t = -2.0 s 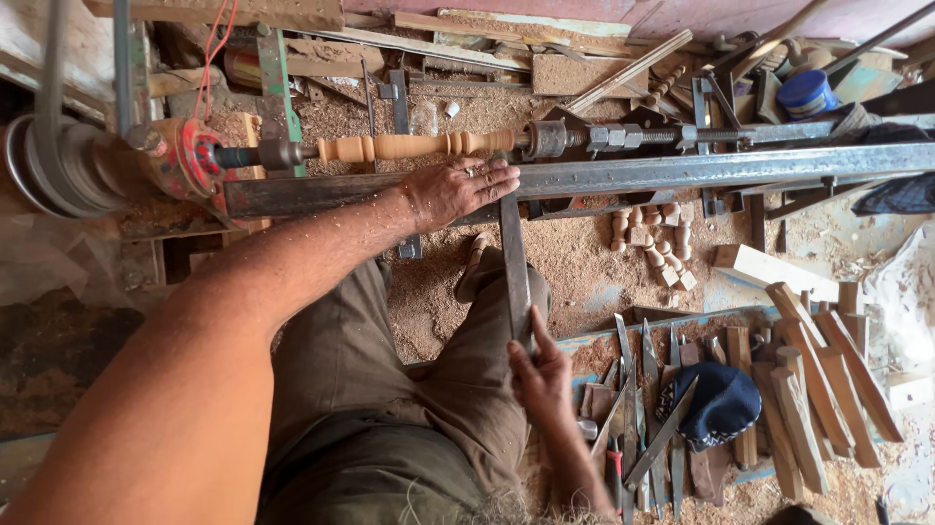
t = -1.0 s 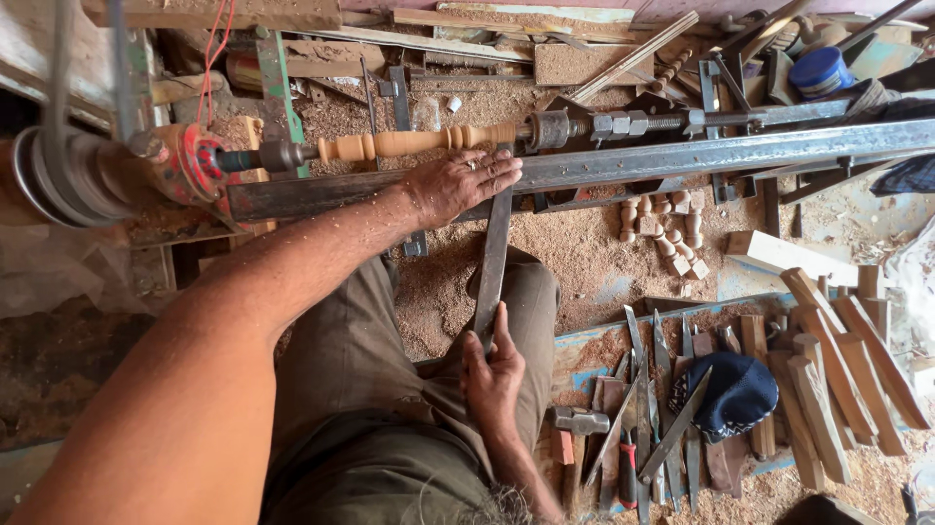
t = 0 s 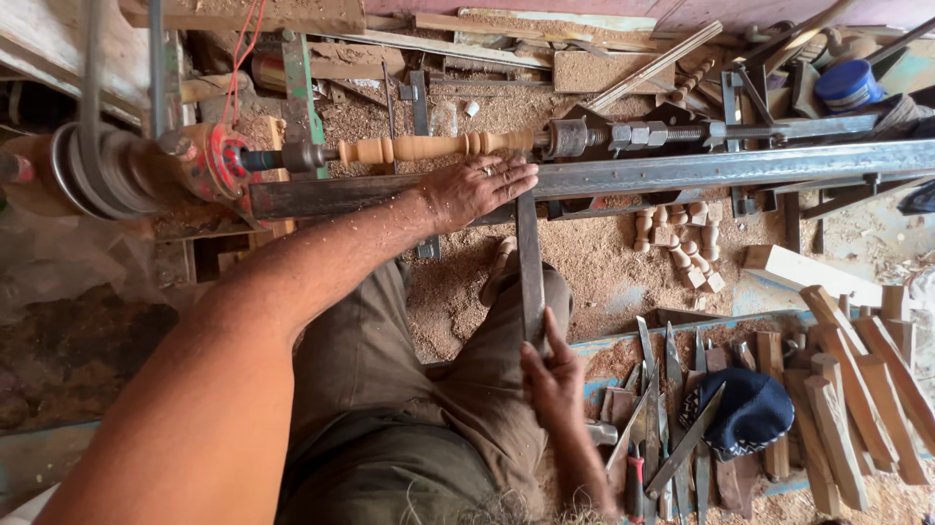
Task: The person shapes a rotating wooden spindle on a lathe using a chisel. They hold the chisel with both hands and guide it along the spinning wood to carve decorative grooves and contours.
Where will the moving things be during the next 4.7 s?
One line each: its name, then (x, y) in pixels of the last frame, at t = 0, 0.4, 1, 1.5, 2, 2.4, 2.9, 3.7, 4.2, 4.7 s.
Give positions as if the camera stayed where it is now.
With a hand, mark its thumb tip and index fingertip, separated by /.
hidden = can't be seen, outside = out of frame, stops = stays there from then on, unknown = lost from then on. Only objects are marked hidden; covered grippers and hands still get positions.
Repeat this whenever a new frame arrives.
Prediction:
long flat steel chisel: (530, 274) (513, 272) (559, 269) (543, 271) (510, 271) (494, 270) (517, 276) (534, 269) (505, 270) (544, 264)
right hand: (523, 348)/(545, 308) (491, 344)/(521, 309) (575, 338)/(585, 297) (550, 349)/(566, 308) (489, 347)/(518, 312) (464, 336)/(499, 305) (503, 349)/(531, 310) (534, 346)/(553, 306) (484, 342)/(514, 308) (557, 343)/(569, 302)

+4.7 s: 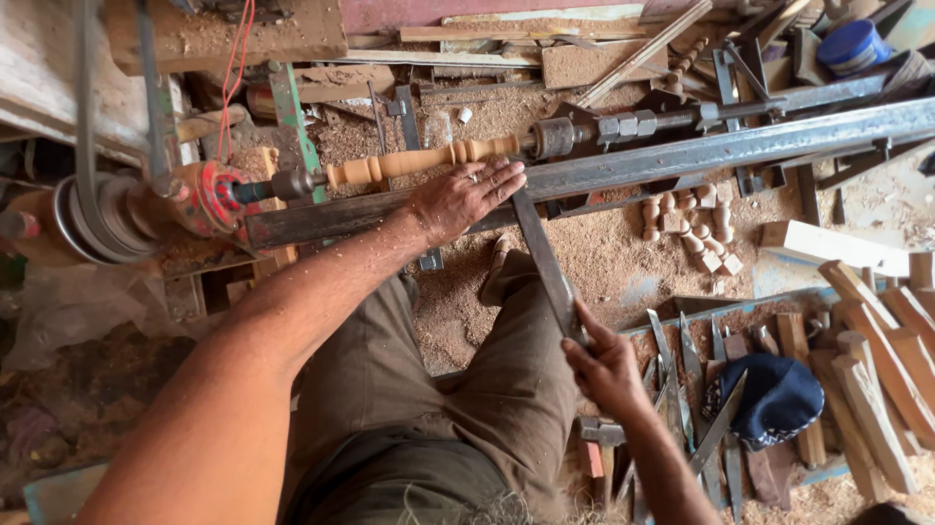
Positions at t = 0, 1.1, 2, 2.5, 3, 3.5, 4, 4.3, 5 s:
long flat steel chisel: (545, 267) (557, 259) (559, 260) (529, 274) (551, 265) (575, 250) (559, 258) (536, 268) (587, 428)
left hand: (473, 185)/(522, 174) (477, 183)/(524, 174) (484, 182)/(526, 171) (486, 185)/(526, 171) (483, 182)/(525, 174) (488, 183)/(526, 170) (485, 182)/(525, 170) (485, 183)/(525, 167) (453, 316)/(455, 313)
right hand: (566, 346)/(575, 303) (587, 337)/(592, 295) (591, 340)/(596, 299) (529, 354)/(550, 313) (572, 344)/(582, 301) (620, 317)/(617, 276) (591, 337)/(597, 294) (541, 349)/(560, 306) (563, 494)/(571, 481)

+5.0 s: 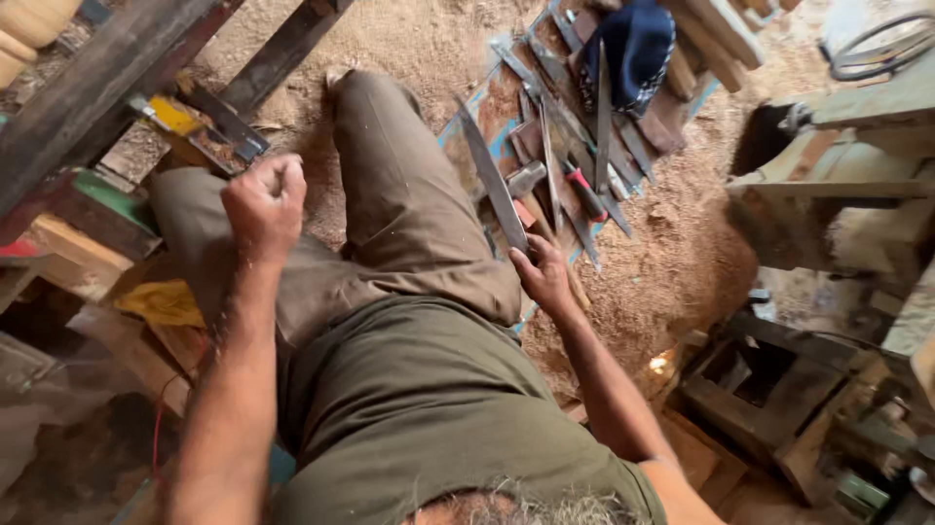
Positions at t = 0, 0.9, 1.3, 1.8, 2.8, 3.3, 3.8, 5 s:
long flat steel chisel: (495, 187) (477, 198) stops
short chisel with teal band and wooden handle: (581, 134) (581, 134) (581, 134) (488, 119) (220, 73) (222, 81) (254, 55) (220, 99)
left hand: (298, 169)/(301, 167) (256, 160)/(263, 144) (266, 161)/(271, 149) (275, 160)/(278, 156) (199, 134)/(186, 37) (204, 139)/(180, 35) (208, 122)/(195, 18) (192, 76)/(176, 18)
right hand: (512, 253)/(514, 240) (569, 230)/(570, 233) (566, 192)/(580, 167) (608, 191)/(617, 179) (221, 134)/(216, 77) (227, 127)/(216, 78) (284, 71)/(255, 36) (201, 132)/(201, 92)

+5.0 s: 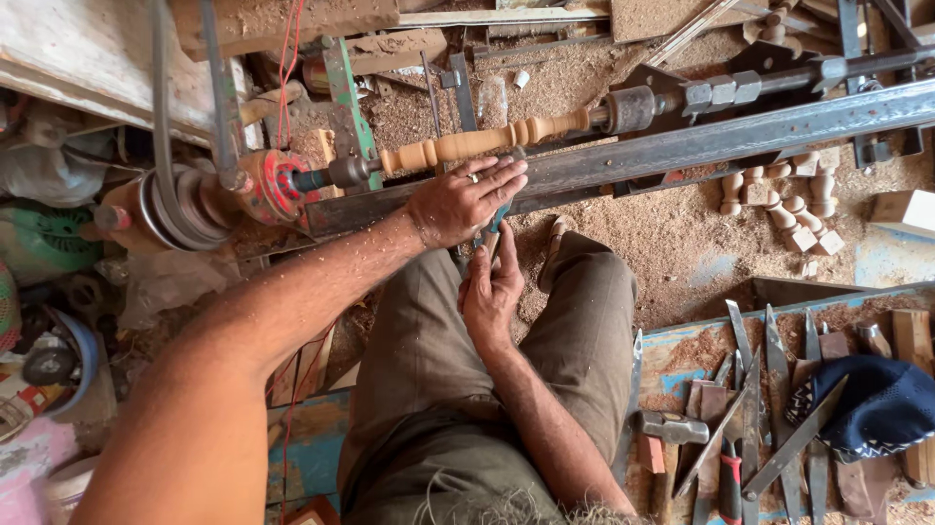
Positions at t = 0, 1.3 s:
short chisel with teal band and wooden handle: (498, 214) (564, 202)
left hand: (501, 208)/(524, 177) (504, 215)/(545, 185)
right hand: (481, 250)/(499, 220) (590, 246)/(590, 209)

